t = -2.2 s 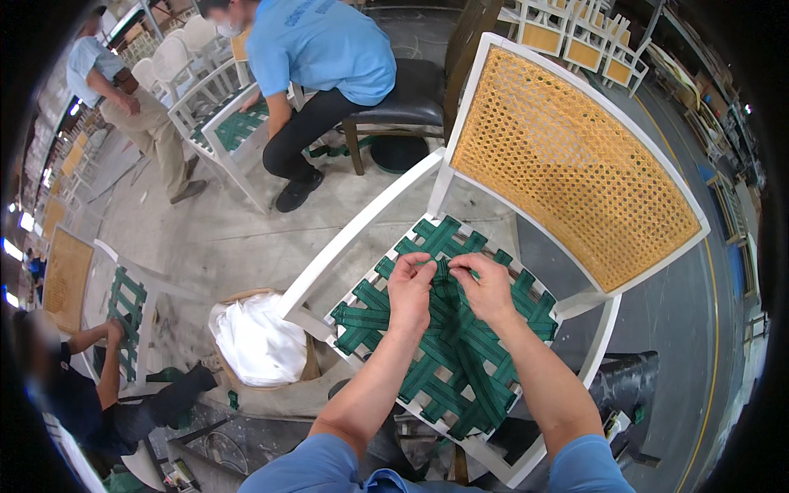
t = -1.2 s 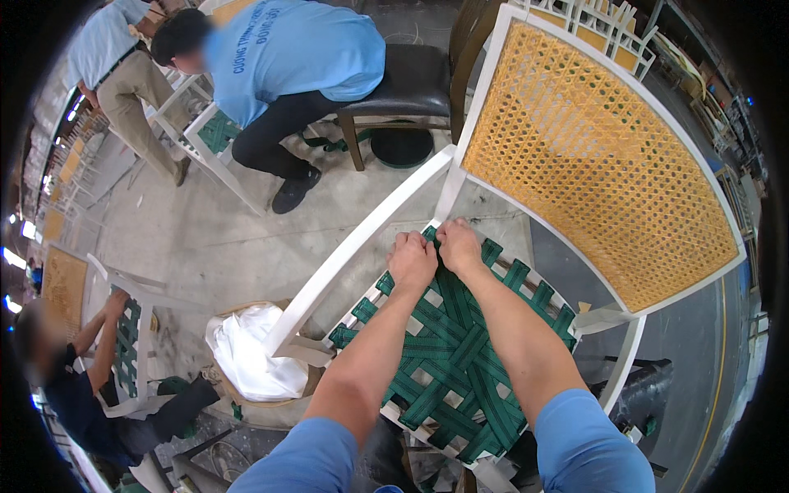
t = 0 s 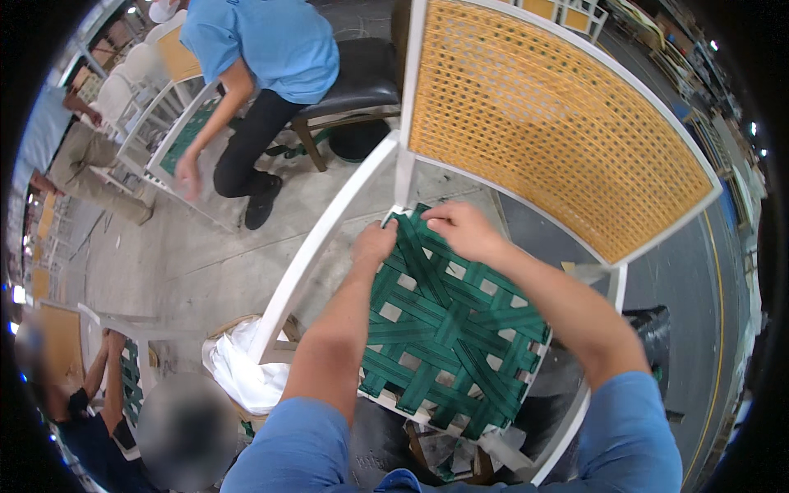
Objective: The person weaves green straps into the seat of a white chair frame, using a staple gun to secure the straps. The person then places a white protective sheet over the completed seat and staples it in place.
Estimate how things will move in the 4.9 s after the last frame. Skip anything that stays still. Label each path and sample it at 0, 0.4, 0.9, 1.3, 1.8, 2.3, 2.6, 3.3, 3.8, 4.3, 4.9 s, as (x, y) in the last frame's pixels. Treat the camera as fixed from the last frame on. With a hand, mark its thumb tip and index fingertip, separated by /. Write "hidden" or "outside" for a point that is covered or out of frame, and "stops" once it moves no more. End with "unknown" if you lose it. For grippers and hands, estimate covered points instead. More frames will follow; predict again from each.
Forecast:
grey pneumatic staple gun: hidden (642, 402) (631, 407) (720, 397) (455, 233) (438, 226) (435, 226) (428, 226) (422, 233) (430, 229) (679, 233)
right hand: (440, 222)/(436, 217) (682, 371)/(676, 373) (626, 406)/(630, 402) (725, 381)/(722, 380) (424, 217)/(436, 215) (411, 211)/(422, 214) (411, 215)/(420, 216) (404, 217)/(414, 219) (399, 221)/(410, 225) (409, 218)/(418, 218) (688, 209)/(665, 222)

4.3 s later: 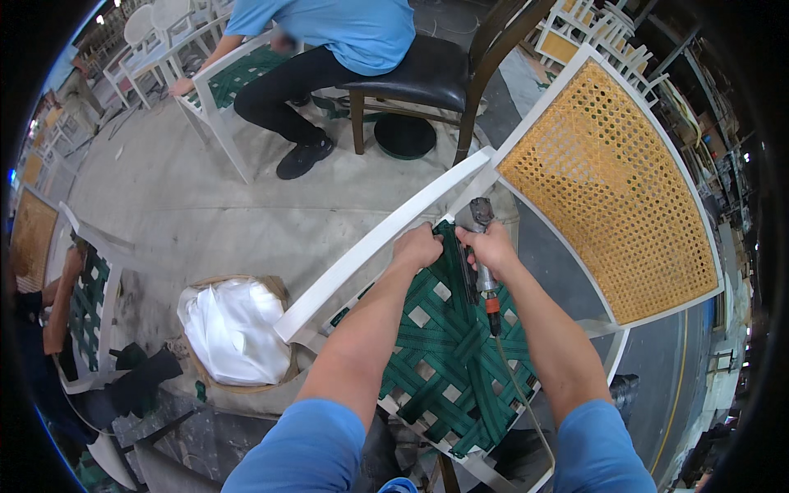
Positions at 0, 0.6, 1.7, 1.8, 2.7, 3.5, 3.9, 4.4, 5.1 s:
white armchair with cane back: (488, 311) (488, 311) (480, 263) (475, 267) (485, 268) stops
long green webbing strap: (476, 392) (474, 386) (466, 364) (466, 364) (472, 363) (464, 374) (469, 370) (461, 371) (456, 364)
grey pneumatic staple gun: (481, 249) (704, 313) (591, 435) (590, 461) stops
left hand: (441, 238)/(430, 230) (443, 225)/(426, 227) (433, 376)/(434, 374) (427, 377)/(426, 375) (444, 438)/(444, 428) (463, 425)/(460, 423) (462, 453)/(456, 460) (450, 468)/(439, 464) (437, 420)/(458, 403)
right hand: (457, 230)/(464, 233) (709, 301)/(688, 306) (600, 422)/(607, 422) (585, 411)/(583, 401) (504, 392)/(493, 386) (455, 451)/(457, 447) (463, 418)/(452, 418) (449, 431)/(447, 424) (445, 422)/(440, 415)

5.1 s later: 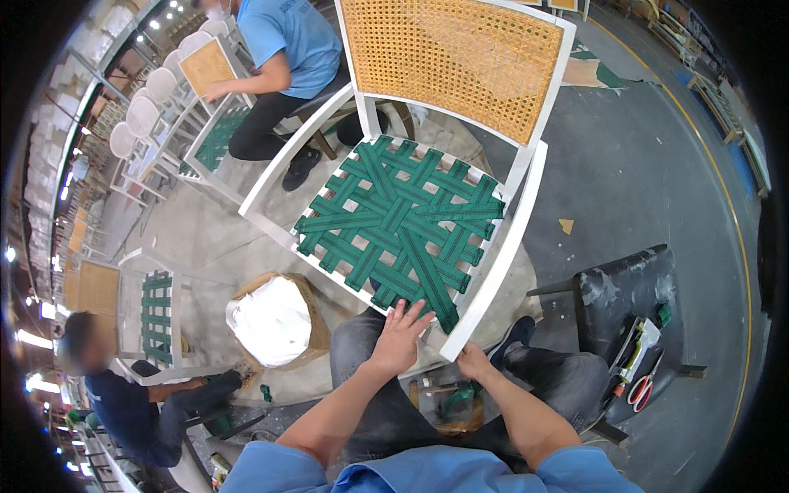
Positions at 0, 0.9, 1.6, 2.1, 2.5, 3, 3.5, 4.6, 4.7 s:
long green webbing strap: (429, 279) (415, 256) (413, 265) (418, 263) (413, 249) (417, 242) (419, 246) (406, 269) (409, 274)
right hand: (449, 343)/(446, 340) (450, 348)/(450, 345) (438, 344)/(438, 356) (432, 330)/(429, 331) (431, 332)/(428, 341) (437, 343)/(432, 349) (450, 360)/(444, 373) (440, 348)/(440, 354) (440, 345)/(441, 349)

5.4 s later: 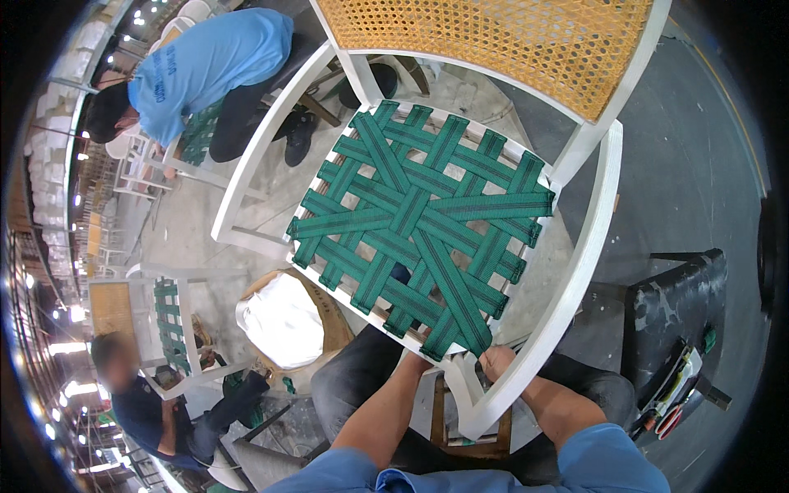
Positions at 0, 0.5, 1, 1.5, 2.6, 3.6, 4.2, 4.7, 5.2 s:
white armchair with cane back: (425, 173) (425, 173) (425, 173) (425, 173) (425, 173) (425, 173) (425, 173) (500, 157) (413, 184)
long green webbing strap: (451, 286) (468, 290) (472, 295) (471, 295) (462, 278) (442, 273) (452, 274) (470, 272) (434, 297)
left hand: (430, 316)/(438, 310) (445, 310)/(450, 306) (449, 313)/(452, 309) (453, 316)/(455, 312) (454, 319)/(451, 313) (478, 348)/(483, 351) (479, 357)/(480, 356) (476, 356)/(478, 363) (482, 372)/(482, 382)
right hand: (474, 353)/(482, 353) (483, 351)/(480, 344) (477, 353)/(472, 346) (480, 352)/(475, 342) (481, 357)/(495, 366) (477, 342)/(478, 338) (468, 351)/(468, 349) (529, 263)/(531, 253) (478, 261)/(490, 248)

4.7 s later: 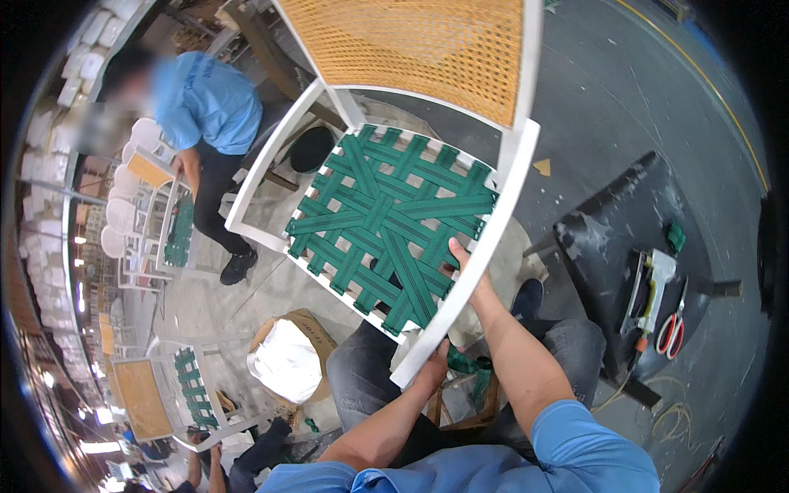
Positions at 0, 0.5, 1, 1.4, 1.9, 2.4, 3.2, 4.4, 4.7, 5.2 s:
white armchair with cane back: (392, 175) (337, 221) (327, 228) (335, 218) (339, 226) stops
long green webbing strap: (409, 274) (383, 302) (373, 309) (364, 296) (394, 298) (406, 300) (418, 292) stops
grey pneumatic staple gun: (652, 288) (652, 288) (652, 288) (652, 288) (653, 280) (640, 265) (461, 336) (453, 343) stops
left hand: (440, 341)/(448, 349) (445, 351)/(455, 362) (442, 358)/(449, 367) (442, 349)/(442, 366) (448, 344)/(445, 350) (458, 351)/(455, 350) (464, 349)/(462, 345) (468, 351)/(462, 340) (470, 344)/(465, 343) (481, 344)/(479, 338)
right hand: (443, 245)/(450, 238) (396, 257)/(413, 247) (397, 256)/(420, 251) (417, 244)/(453, 233) (654, 283)/(665, 287) (632, 256)/(636, 257) (451, 352)/(449, 322) (447, 362)/(431, 325) (454, 365)/(432, 327) (448, 369)/(429, 332)

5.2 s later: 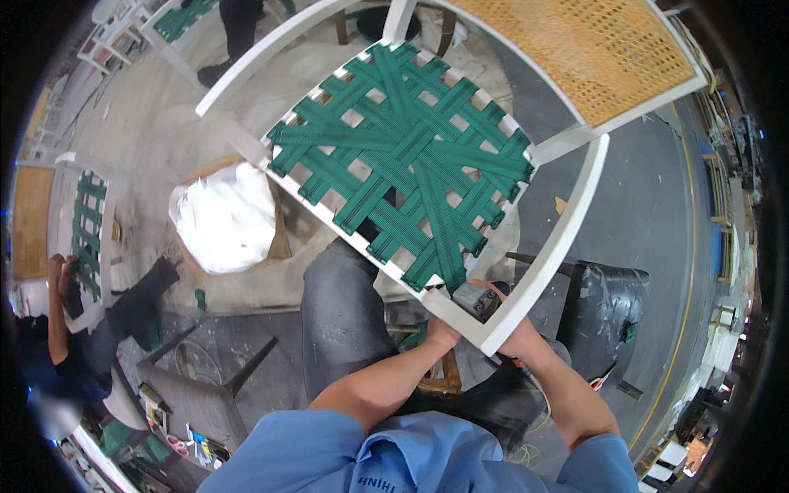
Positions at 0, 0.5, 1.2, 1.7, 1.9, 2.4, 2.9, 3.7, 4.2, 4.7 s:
long green webbing strap: (441, 228) (449, 236) (430, 219) (434, 209) (436, 209) (451, 217) (456, 220) (457, 222) (460, 222) (463, 226)
grey pneumatic staple gun: (483, 309) (551, 352) (542, 367) (511, 332) (502, 318) (492, 307) (495, 304) (489, 305) (486, 312) (524, 320)
left hand: (468, 314)/(463, 306) (438, 298)/(441, 298) (448, 302)/(466, 289) (476, 238)/(471, 231) (473, 231)/(470, 227) (446, 218)/(438, 213) (449, 219)/(441, 214) (448, 218)/(441, 211) (451, 218)/(444, 212) (455, 221)/(448, 214)
right hand: (471, 331)/(473, 286) (542, 353)/(541, 344) (535, 371)/(539, 361) (491, 335)/(493, 332) (487, 327)/(486, 318) (477, 319)/(488, 288) (478, 319)/(489, 279) (478, 323)/(479, 279) (472, 335)/(474, 283) (514, 319)/(517, 313)

